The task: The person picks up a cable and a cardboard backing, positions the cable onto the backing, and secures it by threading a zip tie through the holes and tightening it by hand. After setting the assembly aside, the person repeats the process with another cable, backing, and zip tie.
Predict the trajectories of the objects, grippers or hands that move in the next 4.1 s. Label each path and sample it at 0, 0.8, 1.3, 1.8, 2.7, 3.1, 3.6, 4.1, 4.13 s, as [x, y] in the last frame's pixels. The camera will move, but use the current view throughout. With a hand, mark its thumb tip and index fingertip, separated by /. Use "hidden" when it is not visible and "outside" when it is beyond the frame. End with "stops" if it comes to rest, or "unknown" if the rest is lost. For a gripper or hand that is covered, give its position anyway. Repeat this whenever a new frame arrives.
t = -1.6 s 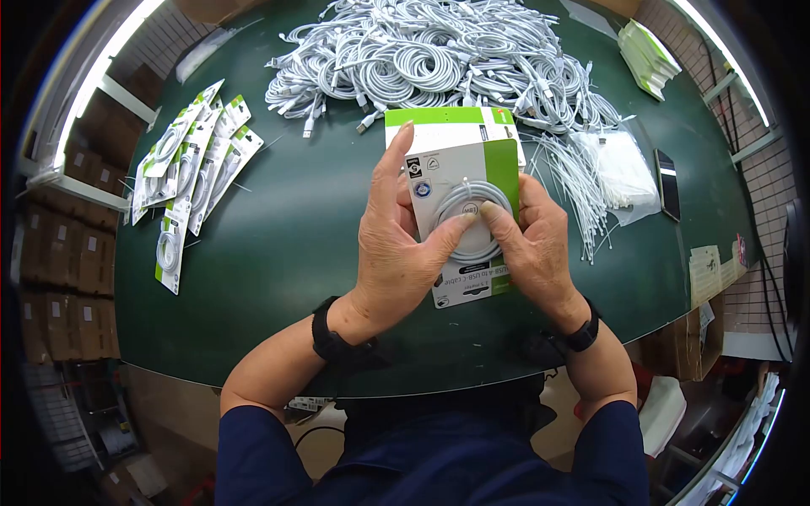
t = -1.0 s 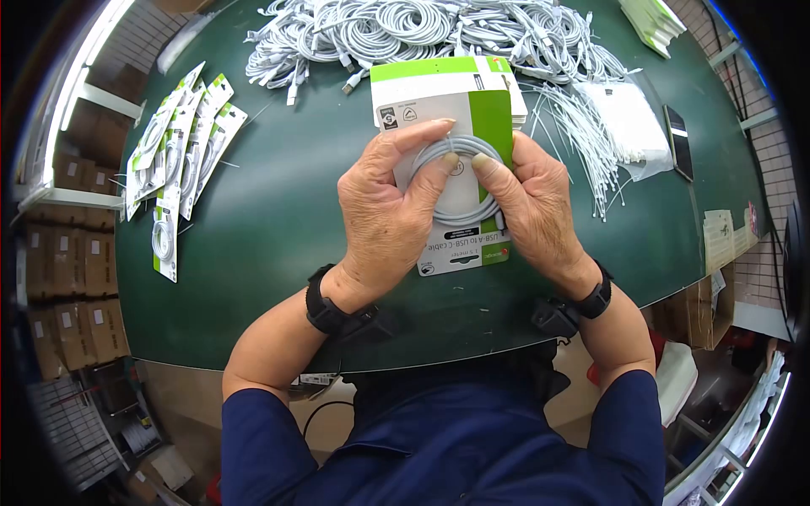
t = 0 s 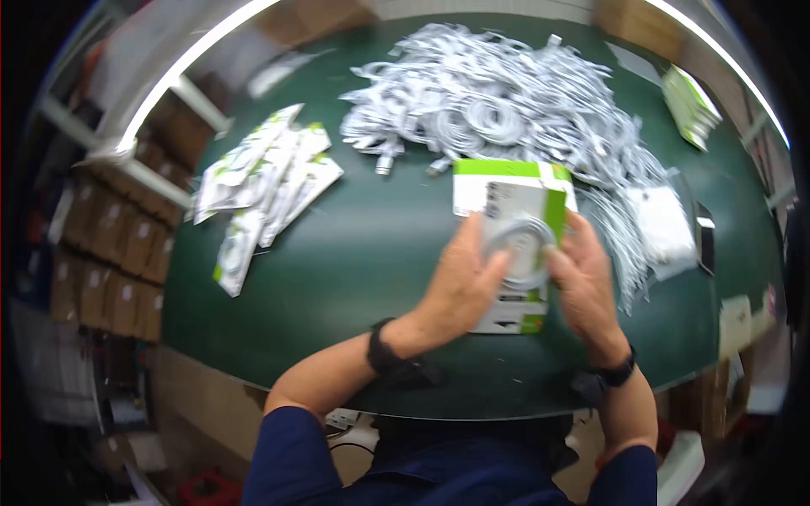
green and white card with coiled cable attached: [516, 254] [427, 242] [237, 157] stops
coiled white USB cable: hidden hidden hidden [485, 115] [443, 34] [476, 127] [521, 256] [504, 281] [503, 281]
left hand: [507, 251]/[503, 225] [409, 240]/[410, 226] [299, 192]/[302, 186] [479, 138]/[500, 126] [426, 30]/[430, 36] [448, 92]/[469, 122] [530, 241]/[522, 259] [518, 240]/[512, 253] [517, 239]/[512, 251]
right hand: [544, 253]/[548, 212] [529, 270]/[548, 211] [518, 271]/[519, 238] [520, 270]/[519, 254] [519, 276]/[518, 264] [549, 253]/[543, 237] [549, 253]/[530, 245] [520, 280]/[511, 283] [521, 277]/[511, 282]

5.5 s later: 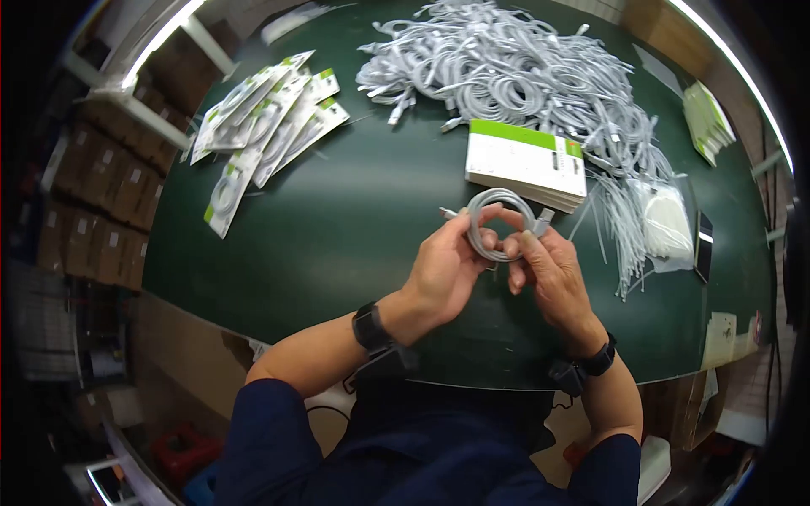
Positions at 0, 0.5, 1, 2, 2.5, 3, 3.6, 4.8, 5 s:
coiled white USB cable: [500, 225] [458, 285] [454, 280] [485, 282] [477, 265] [483, 271] [525, 211] stops
left hand: [462, 212]/[498, 212] [425, 251]/[460, 255] [430, 287]/[443, 270] [483, 286]/[498, 264] [476, 256]/[481, 241] [481, 252]/[483, 244] [521, 217]/[541, 131] [534, 240]/[538, 227] [536, 237]/[544, 229]
right hand: [525, 230]/[500, 220] [474, 270]/[458, 276] [486, 259]/[468, 276] [501, 295]/[502, 306] [498, 269]/[501, 283] [491, 276]/[498, 289] [549, 215]/[535, 245] [559, 234]/[560, 222] [554, 243]/[568, 215]

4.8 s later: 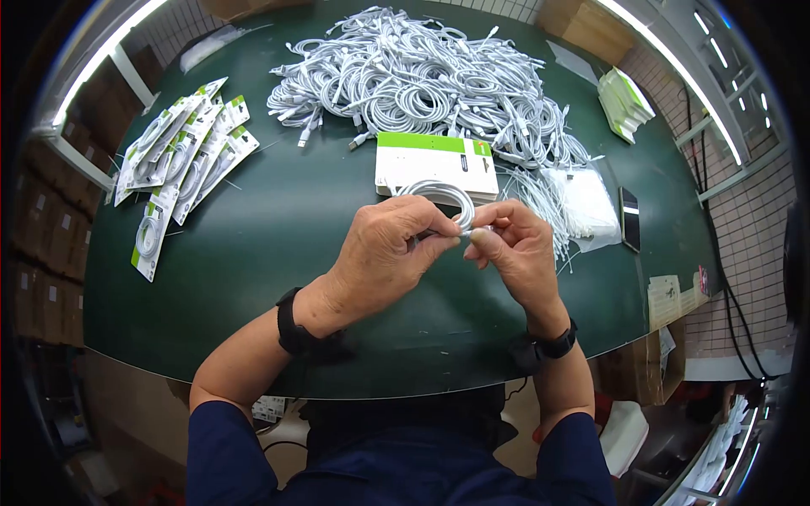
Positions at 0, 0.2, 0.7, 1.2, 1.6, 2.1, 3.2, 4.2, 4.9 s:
coiled white USB cable: [434, 207] [436, 212] [451, 228] [465, 226] [472, 204] [538, 158] [451, 204] [434, 224] [407, 241]
green and white cardboard backing: [435, 162] [435, 162] [435, 162] [435, 162] [435, 162] [435, 162] [435, 162] [405, 243] [394, 253]
left hand: [448, 243]/[450, 229] [449, 239]/[455, 230] [449, 263]/[468, 259] [444, 271]/[466, 267] [451, 240]/[466, 239] [431, 199]/[451, 129] [429, 255]/[432, 246] [416, 257]/[430, 249] [410, 260]/[413, 253]
right hand: [473, 233]/[473, 221] [468, 242]/[479, 213] [457, 272]/[463, 245] [477, 273]/[483, 245] [477, 250]/[480, 226] [528, 190]/[535, 178] [454, 241]/[459, 225] [444, 266]/[448, 251] [417, 287]/[415, 269]

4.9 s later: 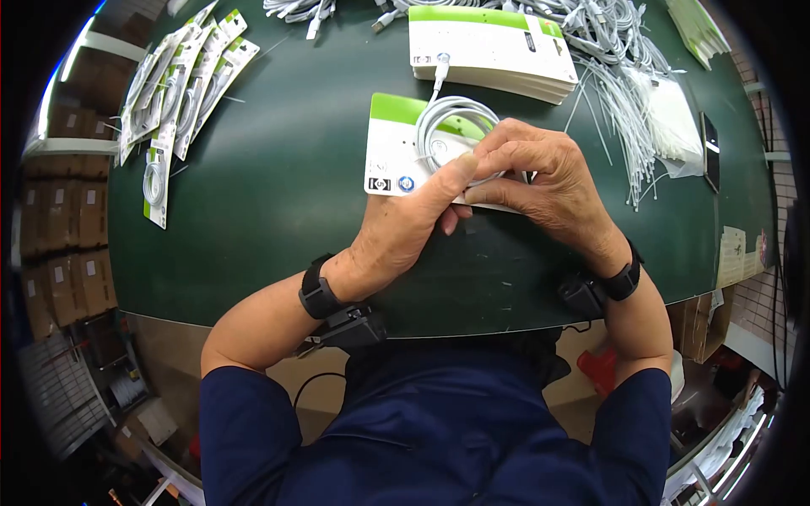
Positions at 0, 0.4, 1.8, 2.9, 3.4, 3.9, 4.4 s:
coiled white USB cable: [458, 137] [450, 146] [397, 48] [438, 81] [588, 295] [605, 375] [612, 380]
green and white cardboard backing: [443, 152] [432, 155] [393, 82] [424, 95] [508, 256] [520, 303] [532, 320]
white zip tie: hidden hidden hidden [606, 94] [600, 103] [618, 168] [621, 232]
left hand: [464, 163]/[468, 152] [443, 153]/[450, 146] [391, 56]/[374, 38] [428, 91]/[406, 65] [504, 266]/[546, 234] [497, 297]/[550, 281] [507, 309]/[550, 287]
right hand: [474, 199]/[470, 174] [457, 208]/[453, 174] [592, 106]/[597, 105] [608, 103]/[615, 98] [599, 116]/[604, 109] [597, 171]/[608, 163] [615, 251]/[629, 221]

